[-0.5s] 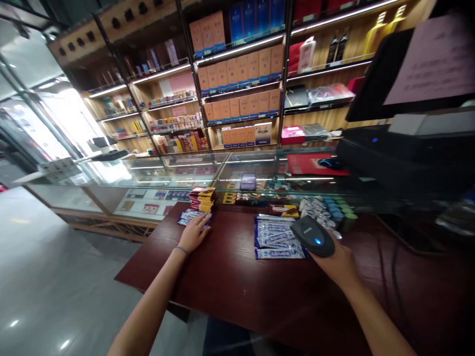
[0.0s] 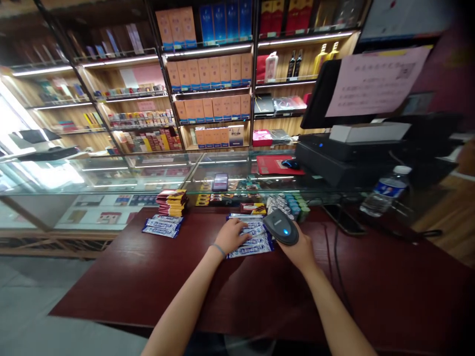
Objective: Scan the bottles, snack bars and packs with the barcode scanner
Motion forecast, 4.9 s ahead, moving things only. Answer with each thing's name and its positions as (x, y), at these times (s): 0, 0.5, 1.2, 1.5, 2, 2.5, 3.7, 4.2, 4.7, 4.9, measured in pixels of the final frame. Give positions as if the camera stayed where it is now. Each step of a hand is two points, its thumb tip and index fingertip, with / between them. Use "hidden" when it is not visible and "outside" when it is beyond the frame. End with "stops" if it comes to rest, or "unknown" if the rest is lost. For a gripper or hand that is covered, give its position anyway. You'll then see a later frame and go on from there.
dark gray barcode scanner: (281, 227) (283, 227) (264, 242) (262, 245) (267, 240) (269, 238) (271, 235) (282, 229) stops
blue and white snack bar: hidden (245, 221) (213, 211) (212, 212) (204, 208) (161, 224) (160, 224) hidden hidden hidden
left hand: (250, 236)/(249, 227) (243, 226)/(244, 222) (213, 211)/(212, 212) (212, 212)/(209, 214) (204, 208)/(203, 209) (151, 233)/(159, 225) (171, 231)/(175, 223) (244, 237)/(247, 228) (252, 257)/(253, 247) (249, 247)/(252, 247)
right hand: (278, 235)/(284, 221) (279, 235)/(285, 223) (270, 249)/(264, 233) (271, 253)/(263, 241) (271, 247)/(266, 232) (271, 245)/(270, 230) (273, 243)/(273, 228) (280, 237)/(284, 222) stops

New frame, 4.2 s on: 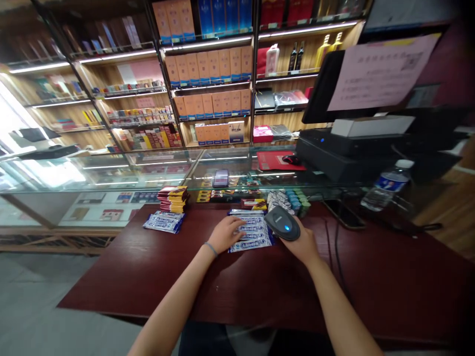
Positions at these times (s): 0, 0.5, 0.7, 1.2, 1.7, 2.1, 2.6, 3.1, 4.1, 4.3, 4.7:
dark gray barcode scanner: (283, 223) (282, 224) (283, 224) (276, 228) (271, 232) (275, 230) (275, 231) (276, 232) (282, 225) stops
blue and white snack bar: (251, 244) (255, 244) (253, 238) (230, 217) (230, 217) (209, 208) (169, 214) (170, 214) hidden hidden hidden
left hand: (245, 232)/(248, 223) (253, 251)/(254, 242) (250, 242)/(252, 242) (230, 214)/(231, 217) (229, 214)/(230, 217) (209, 206)/(212, 209) (162, 220)/(165, 214) (163, 221)/(171, 214) (235, 218)/(239, 212) (247, 225)/(251, 218) (247, 227)/(249, 221)
right hand: (280, 232)/(285, 217) (280, 233)/(283, 220) (281, 233)/(284, 219) (277, 236)/(276, 223) (274, 240)/(270, 226) (276, 238)/(274, 224) (276, 238)/(275, 223) (277, 239)/(276, 223) (280, 232)/(283, 219) stops

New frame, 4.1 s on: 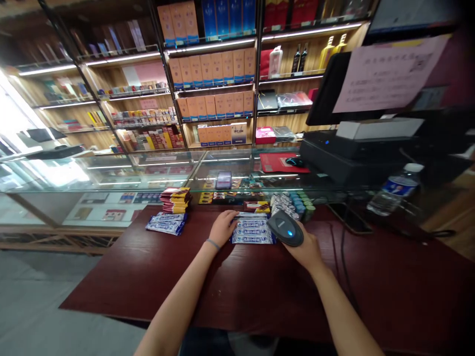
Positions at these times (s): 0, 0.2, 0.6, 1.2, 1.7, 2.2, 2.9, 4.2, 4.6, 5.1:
dark gray barcode scanner: (286, 228) (288, 227) (287, 228) (288, 228) (284, 232) (276, 238) hidden (287, 229) stops
blue and white snack bar: hidden hidden (251, 219) (238, 207) (229, 211) (229, 213) (181, 211) hidden hidden hidden
left hand: (238, 221)/(242, 215) (250, 228)/(254, 221) (249, 230)/(252, 224) (235, 214)/(233, 211) (229, 213)/(232, 212) (228, 213)/(232, 213) (184, 213)/(182, 205) (221, 221)/(225, 215) (253, 238)/(256, 232) (251, 237)/(253, 235)
right hand: (283, 236)/(287, 222) (284, 235)/(289, 221) (283, 235)/(287, 222) (285, 235)/(291, 222) (282, 238)/(284, 225) (279, 244)/(276, 232) unknown

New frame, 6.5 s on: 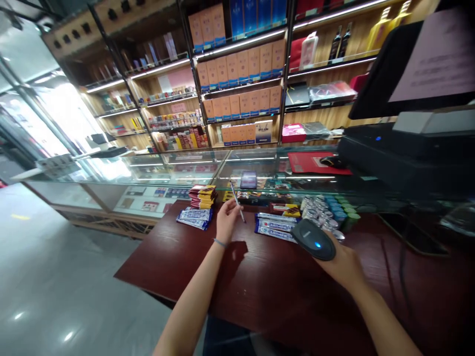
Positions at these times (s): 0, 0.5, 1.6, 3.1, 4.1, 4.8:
blue and white snack bar: (237, 202) (196, 220) (197, 222) hidden hidden hidden
blue and white snack bar: (276, 233) (276, 233) (276, 233) (258, 213) (242, 204) (195, 224)
left hand: (241, 206)/(237, 200) (188, 226)/(193, 220) (190, 226)/(195, 220) (257, 212)/(260, 214) (241, 201)/(242, 203) (188, 232)/(193, 227)
right hand: (316, 248)/(315, 233) (315, 247)/(319, 232) (316, 247)/(318, 235) (319, 245)/(326, 229) (316, 250)/(313, 233) (314, 248)/(316, 235)

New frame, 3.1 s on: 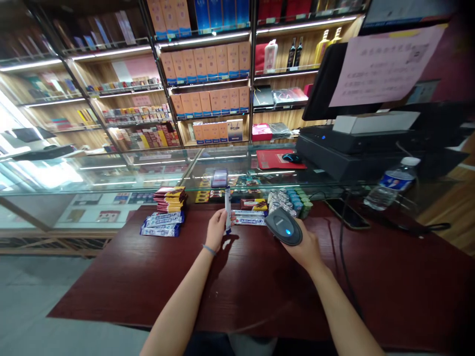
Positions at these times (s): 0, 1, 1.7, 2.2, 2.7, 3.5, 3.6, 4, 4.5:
dark gray barcode scanner: (284, 226) (276, 232) (275, 233) (276, 233) (280, 229) (284, 225) (285, 225) (278, 228) (272, 235)
blue and white snack bar: (228, 211) (211, 203) (161, 231) (162, 231) hidden hidden hidden hidden hidden
blue and white snack bar: (250, 222) (250, 222) (250, 222) (250, 222) (250, 222) (253, 222) (253, 222) (230, 214) (231, 214)
left hand: (227, 210)/(230, 212) (209, 201)/(212, 202) (153, 241)/(159, 235) (154, 239)/(161, 230) (194, 231)/(201, 221) (244, 220)/(250, 216) (244, 218)/(249, 215) (230, 212)/(233, 212) (227, 212)/(231, 213)
right hand: (282, 234)/(286, 219) (279, 239)/(277, 224) (279, 238)/(279, 225) (278, 238)/(279, 226) (282, 236)/(284, 223) (284, 232)/(289, 219) (285, 232)/(289, 219) (281, 236)/(281, 222) (279, 243)/(273, 229)

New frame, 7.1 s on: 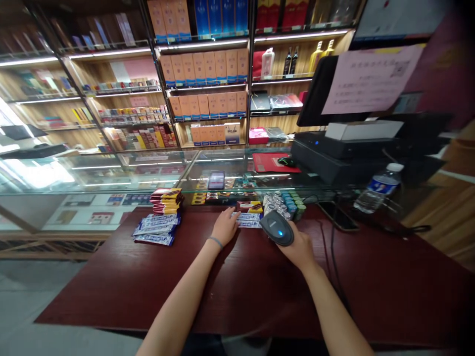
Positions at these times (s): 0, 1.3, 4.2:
blue and white snack bar: (248, 223) (226, 209) (153, 228)
left hand: (241, 224)/(243, 215) (228, 212)/(229, 212) (179, 233)/(182, 221)

